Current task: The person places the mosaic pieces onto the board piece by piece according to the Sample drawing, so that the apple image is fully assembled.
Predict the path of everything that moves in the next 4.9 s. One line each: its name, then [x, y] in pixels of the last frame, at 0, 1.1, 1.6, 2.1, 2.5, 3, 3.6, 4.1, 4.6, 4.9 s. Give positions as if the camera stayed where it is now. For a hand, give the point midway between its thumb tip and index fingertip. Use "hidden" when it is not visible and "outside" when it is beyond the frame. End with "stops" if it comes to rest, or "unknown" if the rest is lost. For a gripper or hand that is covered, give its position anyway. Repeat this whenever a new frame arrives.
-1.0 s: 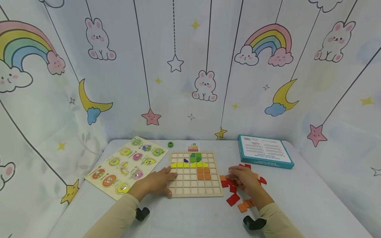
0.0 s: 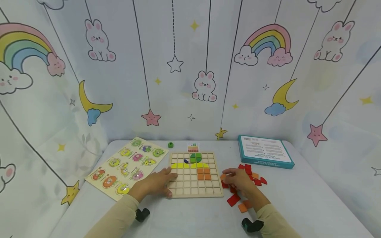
orange square tile: [223, 177] [193, 171] stops
orange square tile: [255, 176] [255, 176] [255, 176] [255, 176] [255, 176] [257, 175] [243, 163] [208, 163] [194, 176] [194, 177]
right hand: [224, 177] [194, 172] [212, 167] [260, 169] [259, 174] [260, 175] [247, 163] [210, 163] [195, 177] [194, 178]

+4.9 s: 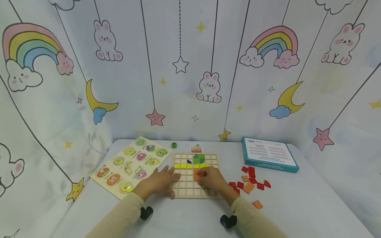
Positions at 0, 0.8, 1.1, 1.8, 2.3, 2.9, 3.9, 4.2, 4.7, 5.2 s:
orange square tile: [245, 178] [245, 178] [245, 178] [245, 178] [244, 166] [219, 158] [190, 171] stops
right hand: [197, 179] [252, 172] [258, 175] [248, 179] [245, 164] [221, 158] [191, 171] [212, 161] [258, 179] [252, 186]

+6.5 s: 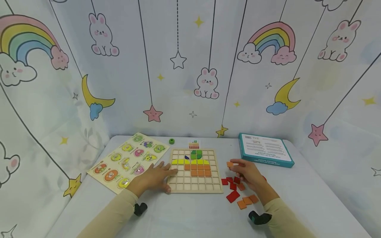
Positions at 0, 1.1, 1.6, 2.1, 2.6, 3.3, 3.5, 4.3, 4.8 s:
orange square tile: [230, 165] [188, 173] stops
orange square tile: [254, 199] [254, 199] [254, 199] [254, 199] [256, 198] [220, 168] [201, 163] [180, 167] [181, 167]
right hand: [232, 164] [194, 171] [257, 181] [256, 195] [256, 199] [221, 166] [203, 163] [182, 168] [219, 163]

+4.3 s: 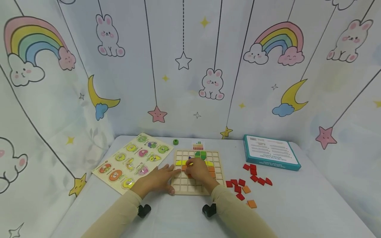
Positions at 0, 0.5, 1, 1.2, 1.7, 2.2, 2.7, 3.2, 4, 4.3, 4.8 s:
orange square tile: [246, 190] [246, 190] [246, 190] [246, 190] [248, 191] [249, 176] [213, 163] [187, 173] stops
right hand: [186, 169] [224, 165] [256, 186] [250, 188] [252, 192] [250, 174] [215, 162] [188, 173] [219, 171] [257, 190] [256, 204]

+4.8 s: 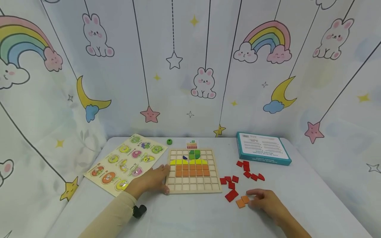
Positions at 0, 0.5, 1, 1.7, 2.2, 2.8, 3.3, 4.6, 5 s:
orange square tile: [245, 199] [245, 199] [253, 188] [207, 155] [176, 165] [173, 167] stops
orange square tile: [240, 204] [240, 204] [240, 204] [240, 204] [240, 204] [240, 204] [240, 204] [244, 195] [236, 175]
right hand: [249, 199] [247, 201] [253, 186] [208, 155] [177, 165] [186, 163] [245, 177] [243, 195] [238, 174]

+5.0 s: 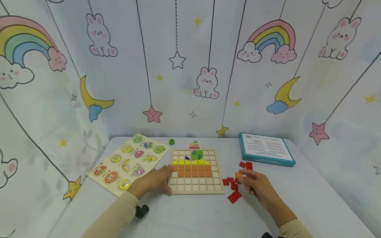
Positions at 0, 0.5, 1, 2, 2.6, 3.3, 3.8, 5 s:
orange square tile: [239, 176] [207, 159] [176, 171] stops
red mosaic tile: [257, 178] [257, 178] [257, 178] [257, 178] [257, 178] [260, 177] [245, 161] [174, 179]
right hand: [241, 175] [209, 159] [178, 173] [225, 163] [263, 177] [262, 176] [247, 160] [175, 182]

